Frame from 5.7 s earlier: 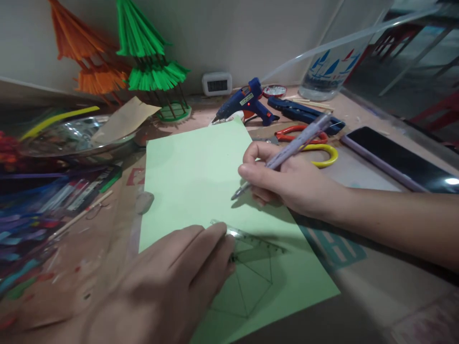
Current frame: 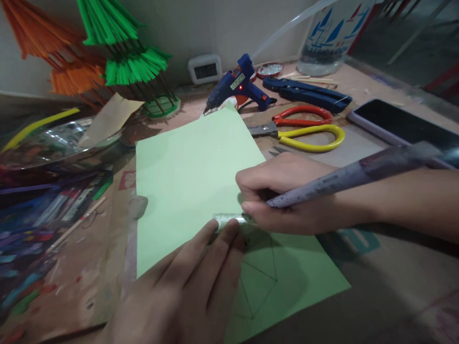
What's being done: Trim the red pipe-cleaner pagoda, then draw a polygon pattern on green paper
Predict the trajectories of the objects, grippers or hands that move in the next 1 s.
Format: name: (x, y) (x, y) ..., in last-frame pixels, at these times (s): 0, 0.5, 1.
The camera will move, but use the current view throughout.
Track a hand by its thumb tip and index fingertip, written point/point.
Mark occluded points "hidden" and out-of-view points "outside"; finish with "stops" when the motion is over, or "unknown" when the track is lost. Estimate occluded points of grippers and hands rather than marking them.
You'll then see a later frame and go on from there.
purple pen: (337, 180) (302, 144) (285, 145)
clear triangle ruler: (238, 229) (243, 264) (241, 262)
left hand: (210, 271)/(249, 241) (212, 261)/(208, 252) (145, 208)/(158, 199)
right hand: (247, 210)/(270, 207) (232, 177)/(246, 184) (227, 172)/(241, 183)

